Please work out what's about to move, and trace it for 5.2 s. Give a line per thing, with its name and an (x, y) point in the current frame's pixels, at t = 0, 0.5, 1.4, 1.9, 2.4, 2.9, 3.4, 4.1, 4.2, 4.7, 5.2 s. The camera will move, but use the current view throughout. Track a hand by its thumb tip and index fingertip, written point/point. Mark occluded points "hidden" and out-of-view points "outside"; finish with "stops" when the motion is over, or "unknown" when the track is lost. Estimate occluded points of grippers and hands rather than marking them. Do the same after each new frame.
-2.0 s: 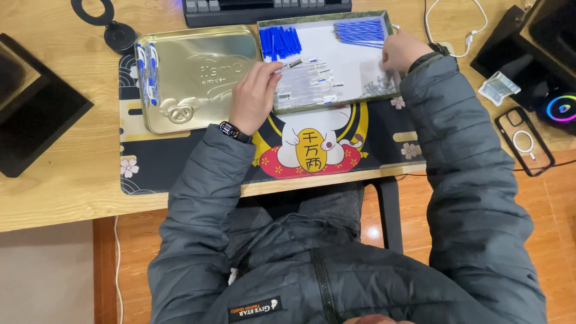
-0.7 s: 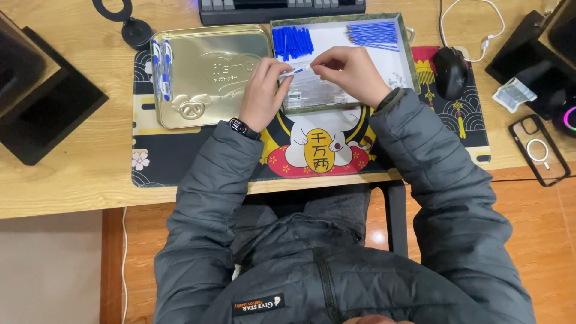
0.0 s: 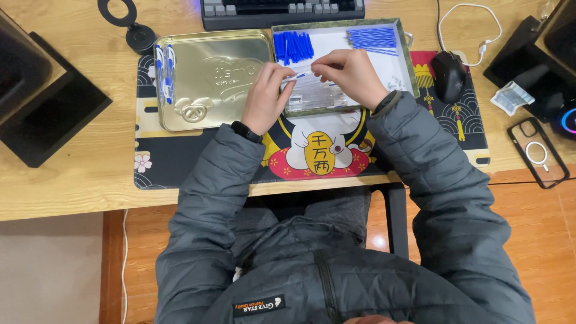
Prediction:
clear pen barrel with white clip: (292, 77) (291, 76) (284, 67) (289, 68) (286, 66) (285, 70) (286, 77) (284, 87) (285, 87) (283, 86) (284, 80)
thin blue ink refill: hidden hidden hidden hidden (366, 25) (340, 47) (324, 64) (319, 66) (321, 65) (315, 68) (302, 66)
left hand: (293, 82)/(292, 75) (293, 81)/(291, 73) (286, 75)/(284, 65) (286, 76)/(284, 68) (279, 76)/(285, 60) (287, 78)/(290, 63) (286, 82)/(295, 67) (297, 86)/(296, 83) (296, 85)/(295, 83) (295, 84)/(294, 80) (289, 79)/(291, 65)
right hand: (314, 70)/(310, 66) (315, 68)/(310, 65) (379, 43)/(382, 44) (376, 46)/(385, 46) (363, 35)/(361, 19) (343, 50)/(338, 45) (340, 48)/(350, 33) (340, 50)/(349, 38) (338, 53)/(346, 40) (334, 56)/(342, 44) (323, 58)/(317, 45)

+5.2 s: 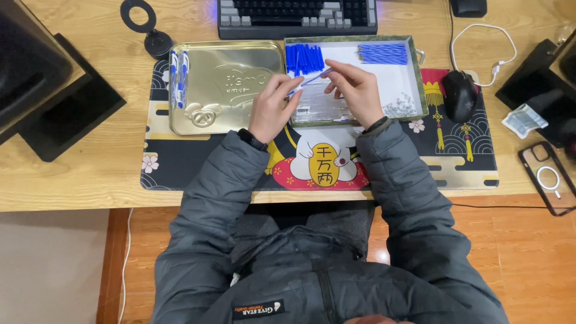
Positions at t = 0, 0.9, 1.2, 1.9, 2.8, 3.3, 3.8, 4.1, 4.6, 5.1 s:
clear pen barrel with white clip: (293, 91) (280, 82) (284, 84) (287, 88) (291, 92) (289, 90) (298, 92) (301, 83) (312, 83) (309, 89)
blue pen plunger: hidden (325, 56) (328, 58) (350, 56) (312, 83) (306, 84) hidden hidden hidden hidden
right hand: (333, 72)/(328, 59) (329, 64)/(327, 66) (342, 64)/(339, 68) (353, 62)/(351, 58) (310, 85)/(317, 75) (315, 81)/(315, 77) (305, 91)/(305, 87) (314, 81)/(312, 78) (324, 75)/(302, 77) (318, 83)/(302, 81)

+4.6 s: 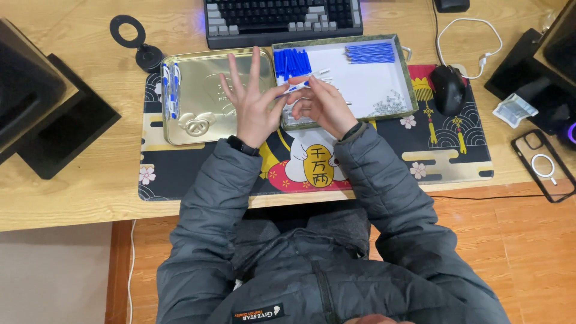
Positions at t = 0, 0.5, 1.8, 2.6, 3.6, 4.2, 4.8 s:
clear pen barrel with white clip: (296, 87) (294, 92) (195, 65) (191, 90) hidden (178, 89) (178, 89)
left hand: (287, 93)/(288, 90) (289, 94)/(293, 92) (197, 67)/(183, 42) (191, 94)/(190, 90) (180, 102)/(180, 99) (292, 74)/(292, 61) (348, 129)/(353, 100)
right hand: (309, 79)/(289, 82) (304, 87)/(289, 86) (298, 101)/(292, 91) (295, 103)/(287, 99) (299, 103)/(285, 100) (307, 91)/(296, 89) (326, 96)/(294, 75)

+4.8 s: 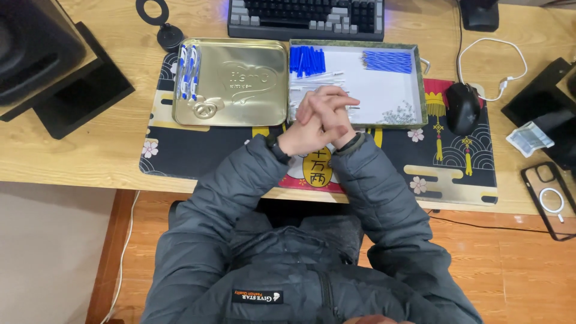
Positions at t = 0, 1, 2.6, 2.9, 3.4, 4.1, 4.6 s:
left hand: (348, 130)/(357, 103) (347, 122)/(355, 93) (305, 100)/(283, 88) (318, 112)/(335, 112) (280, 71)/(301, 84) (294, 79)/(307, 64) (325, 106)/(332, 100)
right hand: (328, 92)/(302, 69) (361, 130)/(348, 110) (294, 93)/(288, 59) (295, 95)/(289, 61) (348, 60)/(345, 60) (337, 74)/(338, 72) (335, 73)/(336, 76)

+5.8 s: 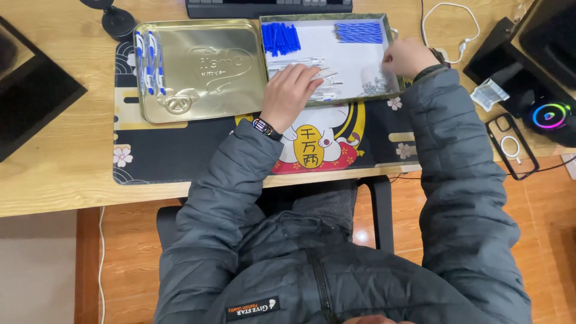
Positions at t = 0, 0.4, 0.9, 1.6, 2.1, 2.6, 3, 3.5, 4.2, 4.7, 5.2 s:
clear pen barrel with white clip: (311, 69) (316, 75) (312, 71) (307, 72) (302, 64) (304, 65) (304, 64) (290, 60) (280, 56) stops
thin blue ink refill: hidden hidden hidden hidden hidden hidden hidden (333, 39) (322, 44) (296, 34) hidden
left hand: (321, 81)/(317, 70) (321, 81)/(318, 72) (312, 76)/(314, 68) (310, 76)/(314, 69) (303, 69)/(306, 59) (307, 69)/(308, 60) (304, 69)/(307, 60) (295, 65)/(295, 54) (276, 62)/(279, 52) stops
right hand: (383, 64)/(385, 68) (378, 69)/(384, 69) (334, 73)/(329, 65) (332, 67)/(326, 61) (357, 49)/(361, 43) (357, 43)/(360, 39) (354, 43)/(357, 38) (340, 40)/(338, 43) (328, 42)/(328, 47) (326, 4)/outside (304, 41)/(297, 31)

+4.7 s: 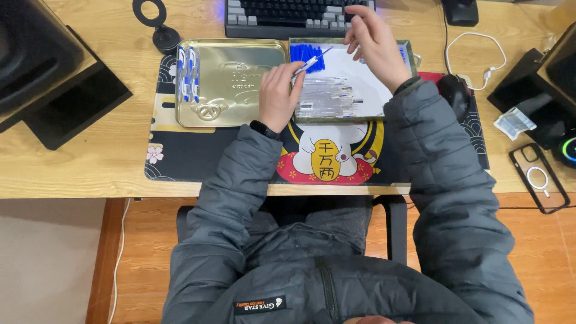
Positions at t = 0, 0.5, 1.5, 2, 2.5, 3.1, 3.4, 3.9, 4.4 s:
clear pen barrel with white clip: (305, 67) (304, 69) (308, 68) (313, 76) (313, 91) (307, 85) (308, 84) (304, 85) (311, 86)
blue pen plunger: hidden hidden (343, 36) (340, 68) (339, 74) (331, 75) (328, 77) (323, 78) (320, 80)
left hand: (304, 75)/(303, 65) (305, 74)/(303, 66) (306, 76)/(306, 67) (312, 84)/(322, 68) (323, 92)/(320, 85) (319, 85)/(313, 81) (318, 83)/(317, 77) (315, 83)/(315, 76) (318, 87)/(318, 79)
right hand: (352, 28)/(342, 17) (329, 60)/(324, 51) (345, 43)/(344, 39) (339, 74)/(336, 67) (339, 71)/(336, 65) (335, 75)/(338, 68) (332, 77)/(330, 71) (332, 76)/(335, 71) (321, 85)/(323, 81)

